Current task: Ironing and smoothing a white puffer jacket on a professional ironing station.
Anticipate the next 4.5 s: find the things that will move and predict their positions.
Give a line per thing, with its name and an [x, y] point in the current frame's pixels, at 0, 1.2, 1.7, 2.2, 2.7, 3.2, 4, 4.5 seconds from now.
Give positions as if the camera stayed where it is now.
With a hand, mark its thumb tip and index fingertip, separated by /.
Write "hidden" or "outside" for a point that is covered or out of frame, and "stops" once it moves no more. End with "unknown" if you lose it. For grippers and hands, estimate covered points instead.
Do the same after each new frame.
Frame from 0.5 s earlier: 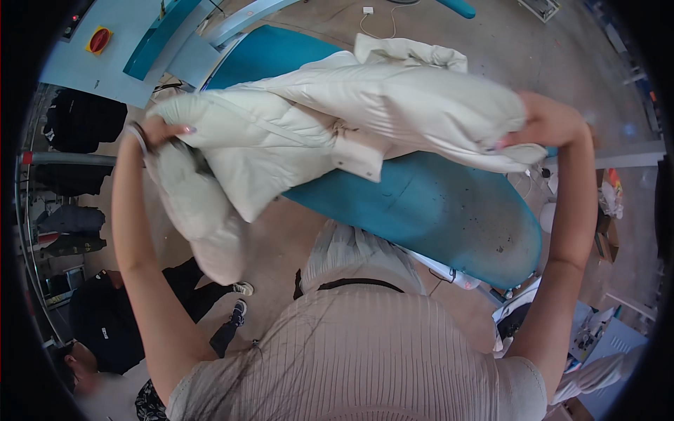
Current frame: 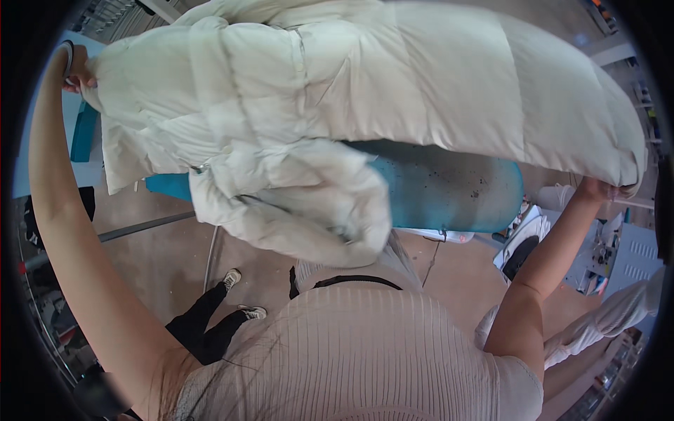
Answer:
white puffer jacket: [326, 100] [335, 146] [313, 157] [313, 157] [313, 157] [338, 167] [318, 153] [306, 159]
black steam iron: [521, 258] [521, 258] [531, 262] [365, 179] [481, 183] [540, 231] [534, 271] [534, 271]
left hand: [99, 85]/[100, 73] [311, 216]/[311, 177] [316, 214]/[295, 172] [308, 214]/[284, 171] [299, 211]/[275, 177] [277, 218]/[264, 189] [286, 231]/[259, 216] [265, 200]/[256, 201]
right hand: [588, 146]/[576, 133] [531, 166]/[533, 161] [553, 245]/[543, 261] [350, 189]/[381, 181] [489, 156]/[507, 171] [539, 201]/[545, 219] [415, 135]/[413, 144] [406, 214]/[413, 204]

